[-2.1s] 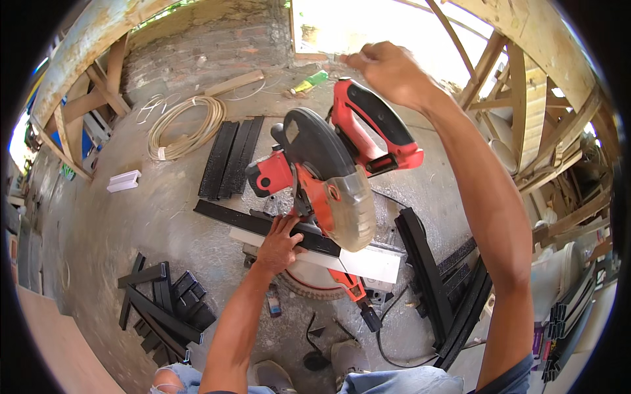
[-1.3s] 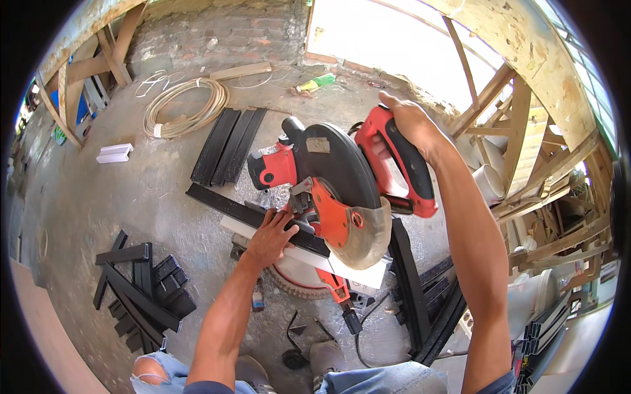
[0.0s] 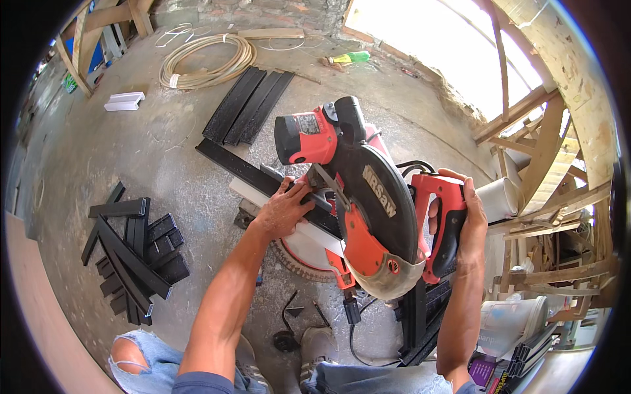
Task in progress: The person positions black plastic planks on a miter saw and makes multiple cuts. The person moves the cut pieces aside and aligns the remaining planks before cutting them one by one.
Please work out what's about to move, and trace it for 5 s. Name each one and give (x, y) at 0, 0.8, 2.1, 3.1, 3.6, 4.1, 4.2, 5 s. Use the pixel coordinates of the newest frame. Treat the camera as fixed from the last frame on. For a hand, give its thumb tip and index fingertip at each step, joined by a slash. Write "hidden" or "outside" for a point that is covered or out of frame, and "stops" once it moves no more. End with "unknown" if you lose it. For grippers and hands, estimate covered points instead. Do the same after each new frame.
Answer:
red and black miter saw: (370, 197) (369, 196) (365, 182) stops
right hand: (472, 177)/(441, 172) (471, 181)/(442, 172) (468, 146)/(439, 150) (467, 143)/(438, 142) (466, 144)/(438, 143) (468, 143)/(438, 143) (467, 145)/(438, 145) (467, 148)/(438, 147)

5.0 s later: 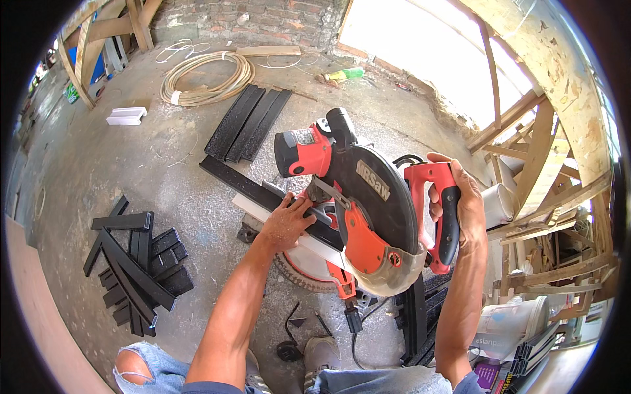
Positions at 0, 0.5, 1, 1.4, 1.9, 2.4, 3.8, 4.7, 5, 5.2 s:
right hand: (458, 159)/(431, 159) (457, 161)/(432, 160) (458, 163)/(433, 162) (459, 165)/(432, 163) (460, 168)/(434, 167) (461, 174)/(434, 171) (461, 181)/(436, 176) (464, 184)/(439, 177) stops

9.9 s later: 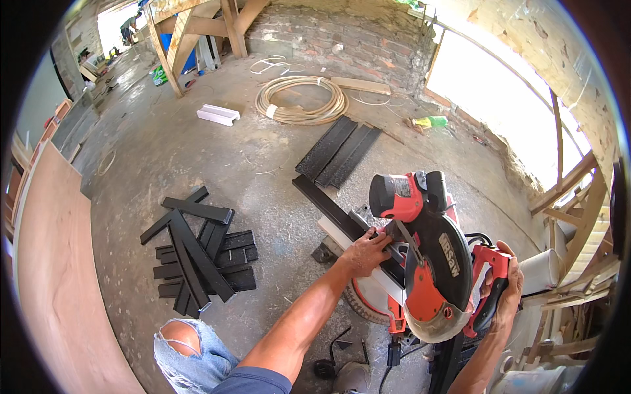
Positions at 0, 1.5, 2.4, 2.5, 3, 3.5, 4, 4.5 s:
left hand: (376, 269)/(384, 257) (371, 268)/(381, 257) (367, 268)/(379, 258) (367, 269)/(379, 258) (367, 268)/(380, 257) (368, 269)/(380, 257) (369, 268)/(382, 256) (369, 268)/(388, 243)
right hand: (517, 255)/(500, 244) (518, 249)/(498, 241) (519, 232)/(498, 228) (519, 232)/(498, 227) (520, 235)/(499, 229) (519, 242)/(498, 235) (518, 246)/(498, 238) (518, 249)/(497, 239)

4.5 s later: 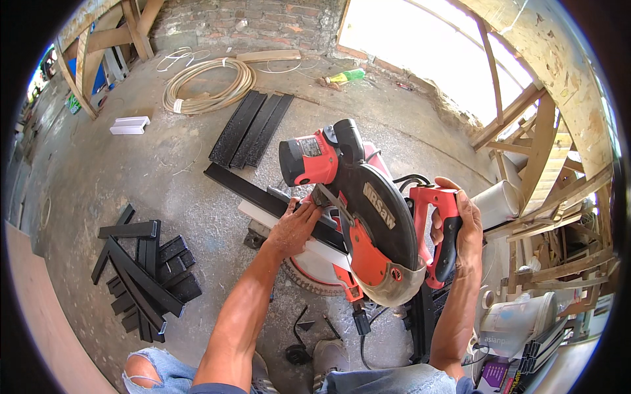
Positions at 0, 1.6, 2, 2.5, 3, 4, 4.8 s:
left hand: (308, 240)/(320, 210) (310, 240)/(322, 209) (310, 241)/(322, 210) (310, 241)/(322, 211) (311, 240)/(323, 209) (311, 240)/(319, 226) (309, 239)/(320, 222)

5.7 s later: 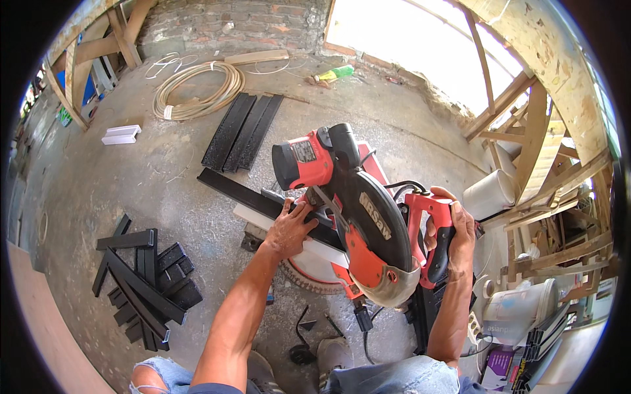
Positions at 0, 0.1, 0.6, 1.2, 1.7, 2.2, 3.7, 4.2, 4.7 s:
red and black miter saw: (365, 216) (364, 213) (362, 207) (361, 203) (362, 205) (363, 209) (367, 220) stops
right hand: (458, 200)/(434, 190) (458, 197)/(432, 189) (456, 179)/(429, 176) (455, 169)/(430, 168) (457, 173)/(431, 172) (458, 184)/(432, 180) (458, 209)/(434, 198) stops

